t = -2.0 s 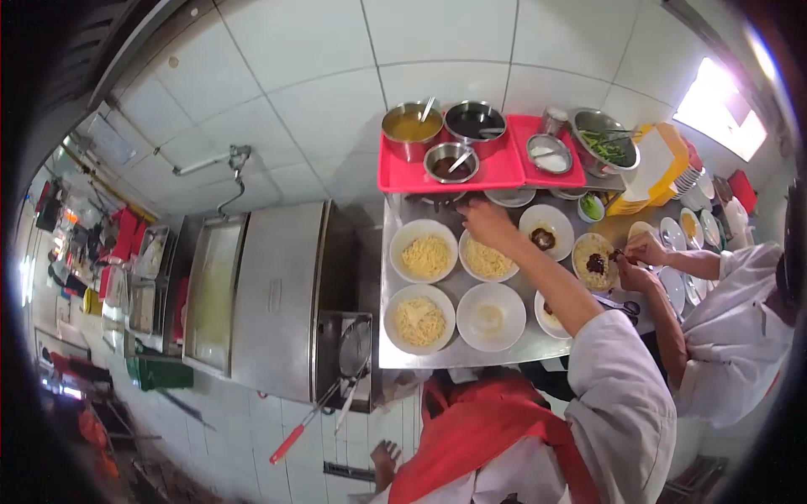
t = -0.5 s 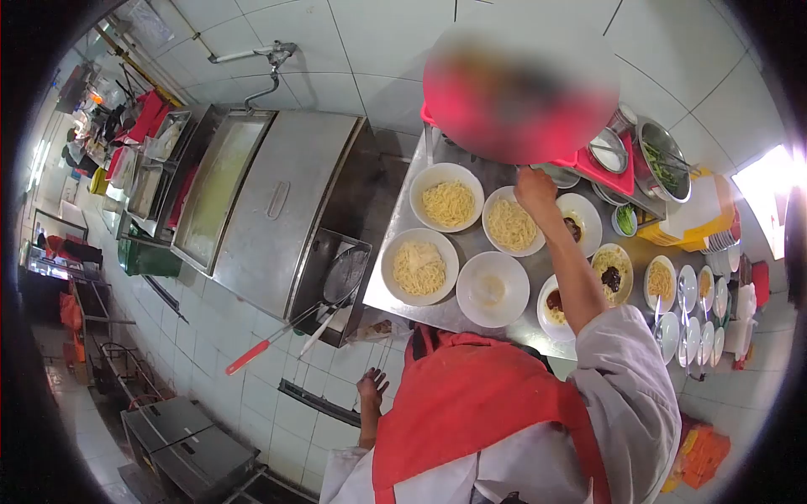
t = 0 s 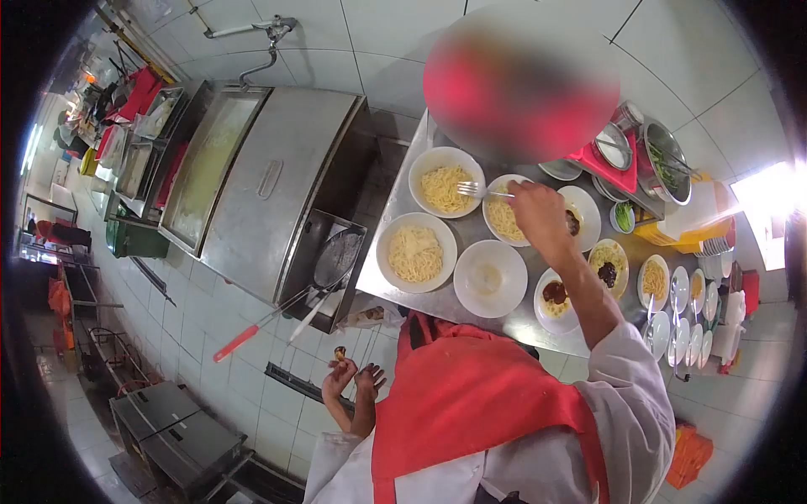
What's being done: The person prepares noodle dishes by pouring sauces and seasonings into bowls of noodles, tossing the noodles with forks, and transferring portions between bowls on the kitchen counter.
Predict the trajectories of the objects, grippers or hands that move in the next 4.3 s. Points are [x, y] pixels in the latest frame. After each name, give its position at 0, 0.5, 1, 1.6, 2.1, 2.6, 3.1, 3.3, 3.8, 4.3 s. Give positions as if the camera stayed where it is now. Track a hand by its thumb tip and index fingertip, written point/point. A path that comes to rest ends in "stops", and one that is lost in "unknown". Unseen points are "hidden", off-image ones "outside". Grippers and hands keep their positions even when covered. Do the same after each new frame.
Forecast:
metal fork: [485, 192] [491, 173] [473, 191] [479, 177] [495, 169] [486, 186] [476, 193] [490, 179] [542, 125] [476, 184]
left hand: [356, 368]/[360, 366] [357, 334]/[361, 328] [399, 370]/[397, 362] [379, 355]/[381, 352] [377, 364]/[379, 359] [376, 360]/[379, 356] [359, 346]/[360, 343] [368, 349]/[368, 344] [358, 346]/[363, 342] [370, 344]/[371, 340]
right hand: [519, 202]/[515, 195] [507, 181]/[513, 180] [488, 185]/[491, 183] [495, 170]/[497, 167] [514, 176]/[516, 171] [498, 187]/[497, 187] [479, 198]/[482, 192] [478, 189]/[481, 187] [564, 131]/[568, 130] [488, 194]/[490, 192]

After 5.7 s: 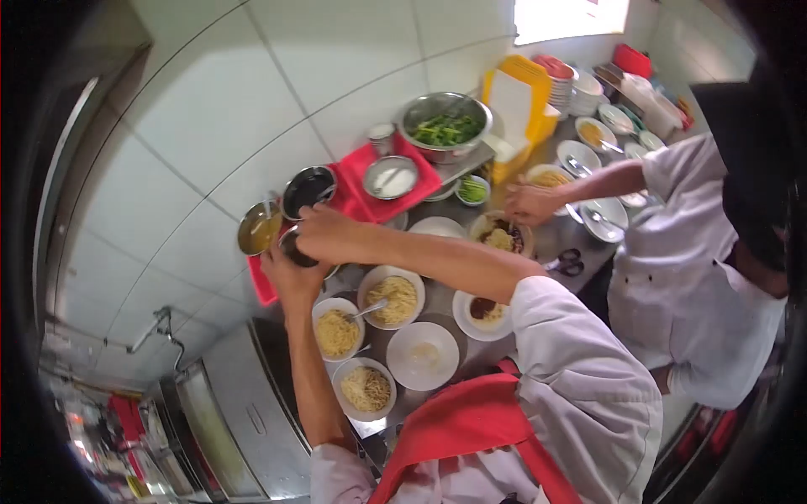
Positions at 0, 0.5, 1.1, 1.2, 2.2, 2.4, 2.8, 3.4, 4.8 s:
small steel bowl of brown sauce: [300, 247] [339, 298] [351, 294] [352, 293] [359, 288] [347, 295] [299, 354] [305, 352] [318, 428]
metal sauce spoon: hidden [360, 271] hidden hidden hidden hidden [312, 323] [317, 331] [363, 388]
left hand: [332, 257]/[284, 229] [364, 309]/[307, 286] [378, 306]/[320, 282] [383, 302]/[324, 279] [383, 300]/[329, 274] [375, 307]/[318, 285] [323, 357]/[268, 351] [327, 358]/[273, 354] [341, 429]/[284, 433]
right hand: [321, 255]/[321, 247] [368, 266]/[366, 262] [373, 285]/[364, 274] [372, 288]/[363, 276] [369, 277]/[360, 266] [360, 293]/[350, 273] [320, 316]/[311, 311] [316, 330]/[306, 310] [372, 392]/[363, 394]

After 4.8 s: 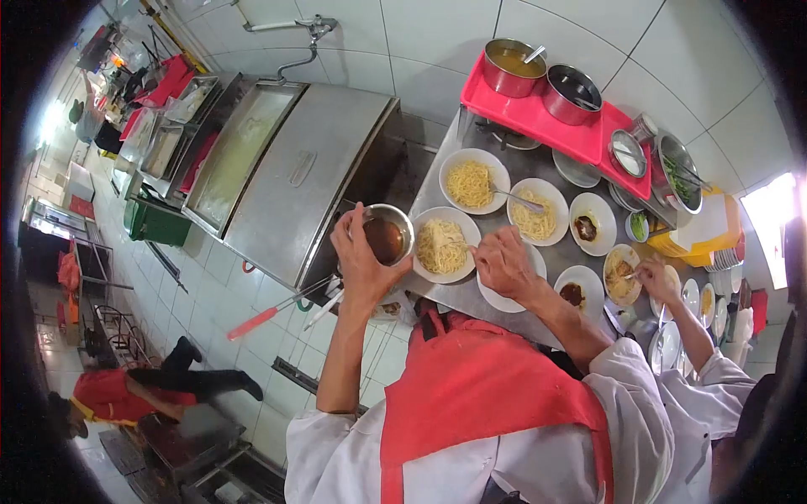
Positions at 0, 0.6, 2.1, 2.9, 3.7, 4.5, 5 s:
metal fork: [514, 197] [514, 197] [506, 186] [495, 184] [502, 197] [498, 189] [503, 181]
small steel bowl of brown sauce: [383, 234] [481, 142] [541, 113] stops
metal sauce spoon: [464, 247] [504, 144] [548, 115] stops
left hand: [405, 256]/[359, 205] [502, 172]/[473, 101] [549, 140]/[527, 87] [316, 261]/[315, 257] [394, 304]/[390, 309] [370, 373]/[367, 381] [356, 369]/[353, 378]
right hand: [476, 259]/[474, 253] [525, 146]/[532, 134] [505, 191]/[505, 190] [509, 185]/[513, 188] [509, 198]/[509, 195] [511, 192]/[514, 190] [513, 186]/[514, 187]

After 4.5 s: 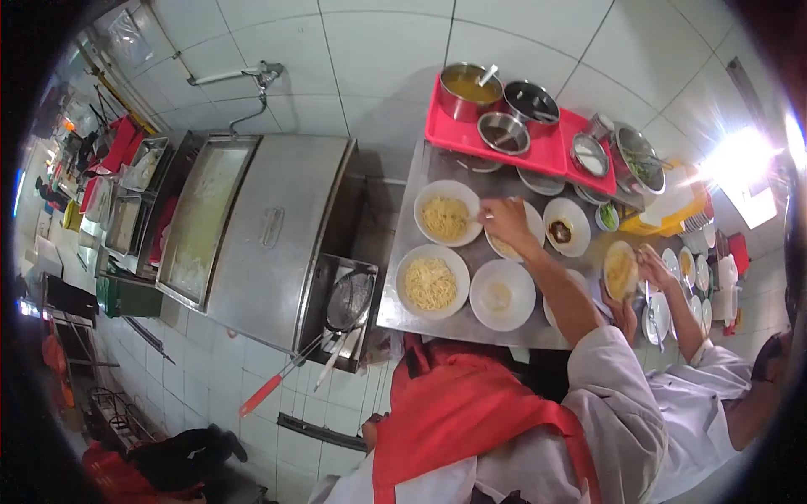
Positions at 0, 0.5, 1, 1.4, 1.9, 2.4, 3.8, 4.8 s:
metal fork: [474, 218] [477, 208] [483, 210] [483, 210] [483, 193] [481, 197] [471, 210] [551, 229]
left hand: [383, 414]/[381, 422] [367, 414]/[367, 422] [366, 414]/[367, 422] [367, 414]/[369, 422] [369, 414]/[367, 421] [362, 414]/[361, 422] [363, 395]/[361, 403] [385, 392]/[382, 400]
right hand: [487, 218]/[489, 214] [487, 211]/[488, 211] [489, 203]/[494, 199] [500, 203]/[499, 200] [494, 192]/[501, 191] [495, 198]/[500, 196] [482, 211]/[483, 207] [571, 227]/[569, 223]

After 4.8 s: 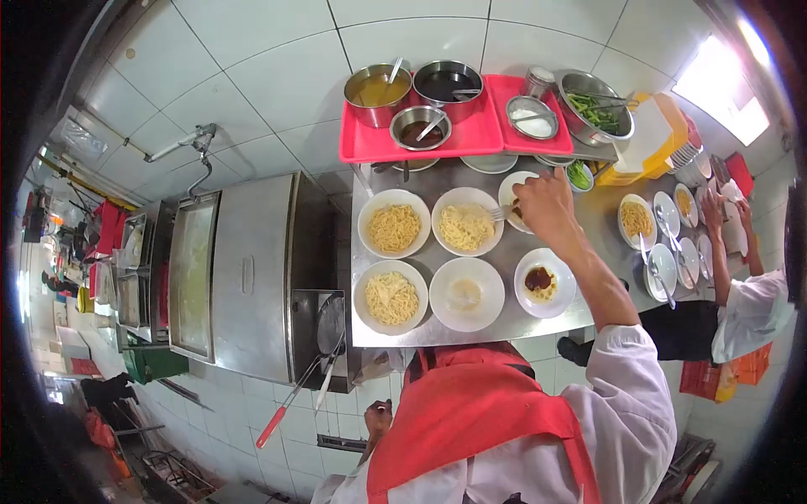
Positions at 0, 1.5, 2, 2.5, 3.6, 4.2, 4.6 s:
metal fork: [503, 212] [499, 209] [513, 195] [492, 212] [498, 214] [499, 209] [495, 208]
right hand: [522, 206]/[520, 201] [515, 207]/[515, 203] [529, 185]/[529, 184] [501, 216]/[501, 214] [509, 213]/[514, 214] [502, 212]/[504, 212] [509, 201]/[510, 198]

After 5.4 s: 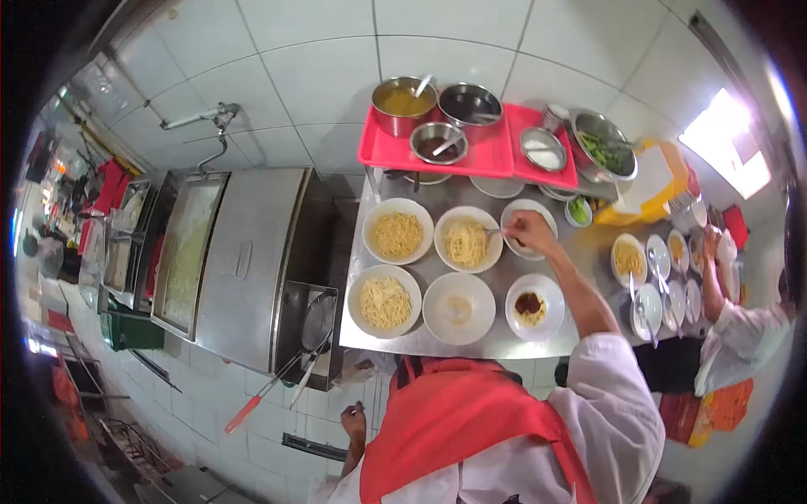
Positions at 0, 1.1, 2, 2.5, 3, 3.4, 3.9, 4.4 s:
left hand: [359, 404]/[361, 410] [367, 406]/[369, 413] [371, 411]/[372, 418] [364, 406]/[367, 414] [367, 408]/[370, 415] [364, 401]/[365, 407] [376, 406]/[377, 412] [392, 383]/[392, 390]
right hand: [510, 230]/[509, 229] [509, 232]/[514, 230] [527, 225]/[527, 223] [519, 225]/[520, 220] [517, 230]/[525, 231] [518, 224]/[518, 220] stops

